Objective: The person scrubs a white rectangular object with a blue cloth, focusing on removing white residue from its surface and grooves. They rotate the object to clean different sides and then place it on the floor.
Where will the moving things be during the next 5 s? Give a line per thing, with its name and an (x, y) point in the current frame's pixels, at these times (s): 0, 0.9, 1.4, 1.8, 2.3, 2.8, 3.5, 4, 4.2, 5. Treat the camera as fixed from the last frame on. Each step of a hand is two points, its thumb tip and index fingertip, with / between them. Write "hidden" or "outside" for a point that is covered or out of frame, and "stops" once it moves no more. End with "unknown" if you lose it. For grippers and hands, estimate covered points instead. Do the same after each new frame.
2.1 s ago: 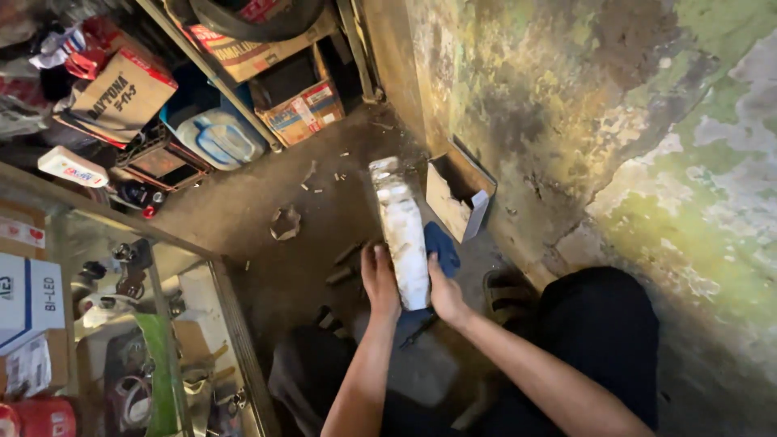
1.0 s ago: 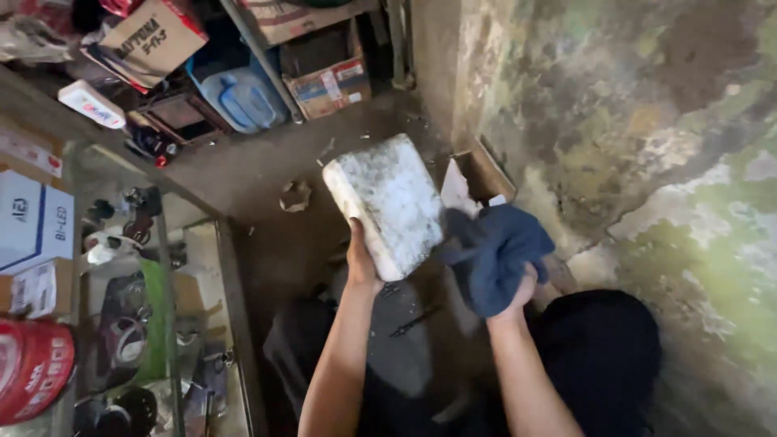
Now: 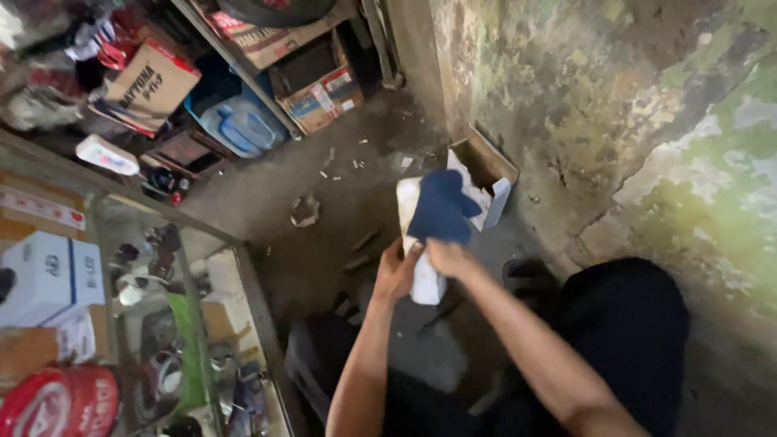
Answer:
white grooved foam tray: (419, 240) (397, 229) (399, 235) (408, 227) (391, 209) (396, 202) (444, 211) (458, 217) (459, 216) (450, 209)
blue cloth: (442, 209) (451, 210) (433, 192) (474, 234) (482, 218) (460, 225) (502, 187) (503, 189) (495, 197) (482, 201)
left hand: (417, 251)/(417, 241) (380, 252)/(386, 238) (392, 253)/(395, 237) (361, 257)/(375, 239) (345, 238)/(366, 223) (363, 245)/(353, 223) (420, 264)/(397, 220) (429, 262)/(410, 223) (438, 266)/(416, 225) (442, 260)/(419, 221)
right hand: (432, 243)/(427, 233) (438, 233)/(433, 220) (424, 223)/(422, 217) (468, 216)/(444, 221) (450, 227)/(457, 223) (457, 233)/(450, 229) (462, 199)/(467, 188) (472, 190)/(468, 190) (479, 187)/(472, 186) (479, 186)/(467, 184)

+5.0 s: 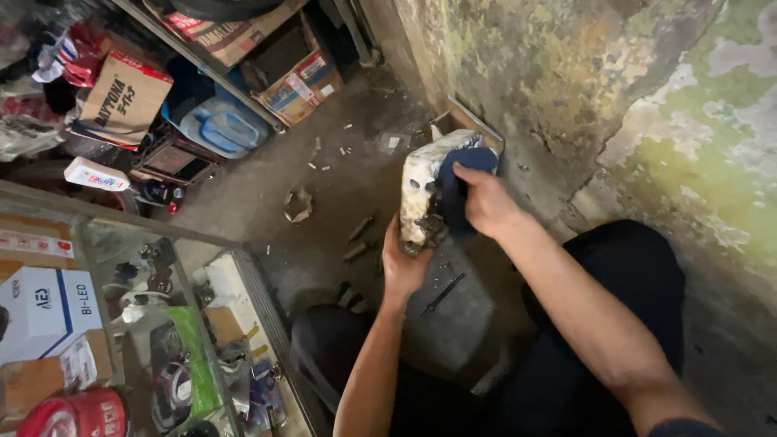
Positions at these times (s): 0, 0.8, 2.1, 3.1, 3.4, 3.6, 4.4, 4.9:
white grooved foam tray: (431, 192) (433, 194) (399, 172) (406, 160) (420, 161) (420, 181) (400, 188) (375, 198)
blue cloth: (463, 180) (466, 185) (472, 140) (499, 166) (518, 150) (510, 154) (480, 139) (462, 219)
left hand: (427, 246)/(399, 208) (409, 244)/(387, 208) (392, 232)/(369, 210) (410, 238)/(395, 214) (424, 249)/(400, 216) (377, 238)/(365, 220) (370, 230)/(383, 240) (348, 226)/(354, 230)
right hand: (457, 165)/(444, 163) (476, 153)/(459, 155) (474, 167)/(480, 169) (485, 167)/(486, 157) (486, 158)/(501, 143) (483, 165)/(494, 156) (487, 147)/(460, 140) (485, 180)/(458, 184)

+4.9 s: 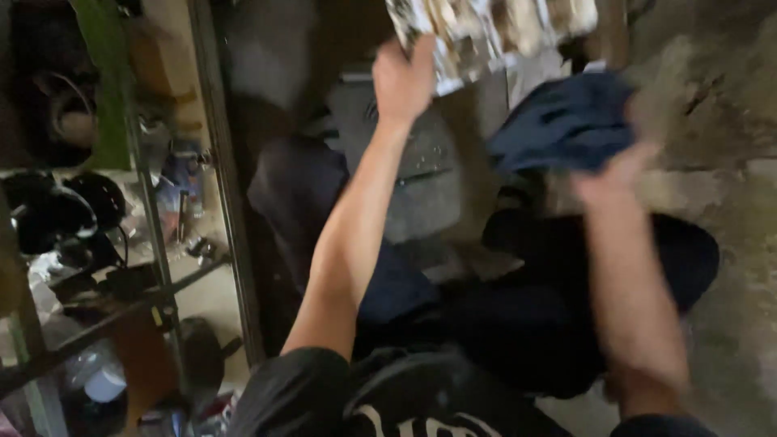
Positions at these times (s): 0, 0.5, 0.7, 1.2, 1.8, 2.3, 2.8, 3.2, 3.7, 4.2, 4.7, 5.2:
white grooved foam tray: (492, 27) (334, 31) (397, 47) (463, 58) (459, 59) (479, 48) stops
blue cloth: (565, 124) (702, 110) (677, 141) (664, 171) (629, 183) (609, 136) (561, 125) (573, 121) (519, 146) (498, 150) (505, 146) (518, 121)
left hand: (431, 40)/(422, 49) (355, 39)/(340, 36) (385, 55)/(359, 53) (439, 85)/(409, 76) (437, 80)/(411, 71) (497, 46)/(484, 43) (534, 108)/(524, 75) (483, 40)/(535, 38) (447, 144)/(449, 109) (429, 104)/(419, 80) (433, 112)/(431, 84) (402, 80)/(413, 81)
right hand: (638, 99)/(597, 82) (711, 138)/(704, 129) (740, 146)/(731, 135) (729, 201)/(723, 183) (696, 225)/(685, 228) (661, 157)/(648, 167) (638, 142)/(626, 118) (663, 157)/(630, 121) (569, 173)/(594, 113) (563, 160)/(566, 146) (587, 137)/(586, 111) (647, 129)/(668, 83)

